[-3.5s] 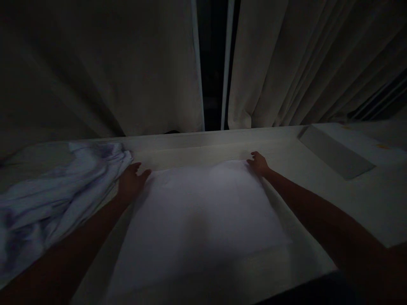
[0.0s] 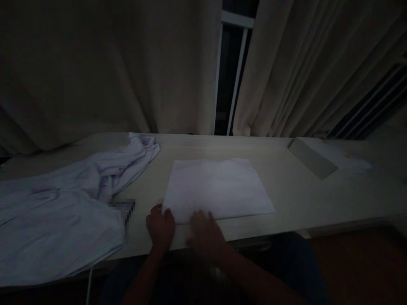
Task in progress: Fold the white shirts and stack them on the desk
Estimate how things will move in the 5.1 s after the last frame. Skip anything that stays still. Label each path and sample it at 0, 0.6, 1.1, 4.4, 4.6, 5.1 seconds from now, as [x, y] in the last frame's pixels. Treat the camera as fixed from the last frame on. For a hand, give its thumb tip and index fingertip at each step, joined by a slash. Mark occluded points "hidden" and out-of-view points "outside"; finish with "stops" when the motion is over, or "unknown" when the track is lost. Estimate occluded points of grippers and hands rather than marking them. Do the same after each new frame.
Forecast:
folded white shirt: [215, 188] [214, 189] [217, 189] [219, 191] [219, 191] [230, 189]
right hand: [192, 239]/[193, 216] [266, 224]/[270, 209] [268, 223]/[271, 212] [258, 163]/[259, 165] [270, 186]/[272, 190] [277, 207]/[275, 209]

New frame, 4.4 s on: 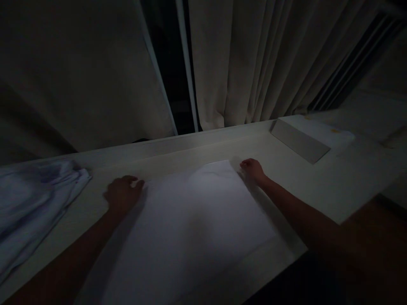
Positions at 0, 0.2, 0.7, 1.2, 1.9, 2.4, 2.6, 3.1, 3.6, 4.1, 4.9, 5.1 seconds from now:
folded white shirt: [189, 229] [189, 229] [208, 217] [214, 214] [189, 234] stops
right hand: [242, 166]/[243, 168] [264, 201]/[267, 203] [278, 229]/[276, 233] [281, 228]/[277, 235] [249, 228]/[252, 204] [195, 250]/[194, 221] [169, 222]/[170, 205] [208, 189]/[212, 174] [187, 197]/[187, 180] [227, 178]/[227, 166] outside/[211, 298] [267, 299]/[263, 259]

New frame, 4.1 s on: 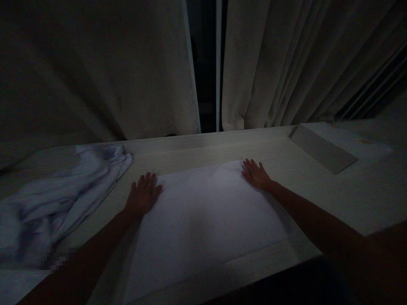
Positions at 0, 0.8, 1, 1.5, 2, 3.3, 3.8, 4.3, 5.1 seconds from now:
folded white shirt: [203, 220] [203, 220] [203, 220] [203, 220] [211, 215] [215, 222] [215, 244] [214, 245] [217, 266]
left hand: [161, 187]/[156, 176] [208, 287]/[206, 254] [191, 296]/[187, 264] outside/[223, 280] unknown
right hand: [243, 175]/[243, 164] [231, 301]/[225, 266] [273, 284]/[272, 248] outside/[234, 276] [299, 240]/[297, 233] [303, 275]/[293, 248] [314, 274]/[303, 265] [313, 271]/[304, 264] [338, 300]/[319, 285]

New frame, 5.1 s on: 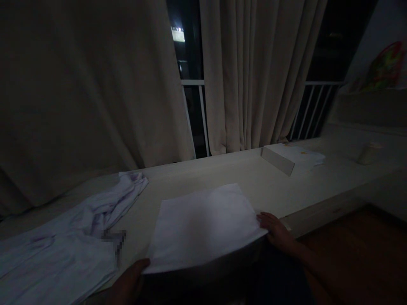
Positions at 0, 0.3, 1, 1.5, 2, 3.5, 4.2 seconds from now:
folded white shirt: [205, 225] [202, 218] [194, 205] [201, 207] stops
left hand: [140, 276]/[148, 263] [136, 250]/[141, 240] [143, 172]/[141, 172] [166, 214]/[163, 208] [179, 233]/[175, 223] [207, 211]/[206, 210] [207, 237]/[207, 235]
right hand: [268, 231]/[259, 226] [265, 212]/[262, 211] [234, 160]/[235, 160] [237, 189]/[239, 185] [235, 211]/[235, 209] [216, 228]/[217, 216] [218, 233]/[210, 228]

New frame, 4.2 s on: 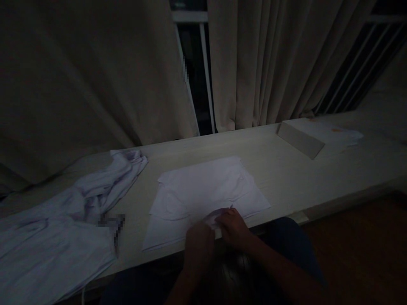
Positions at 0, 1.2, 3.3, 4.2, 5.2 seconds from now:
folded white shirt: [205, 198] [205, 197] [198, 202] stops
left hand: [212, 232]/[213, 228] [209, 232]/[215, 218] [157, 205]/[158, 208] [151, 203]/[149, 207] unknown
right hand: [225, 226]/[216, 221] [232, 221]/[228, 216] [251, 197]/[253, 194] stops

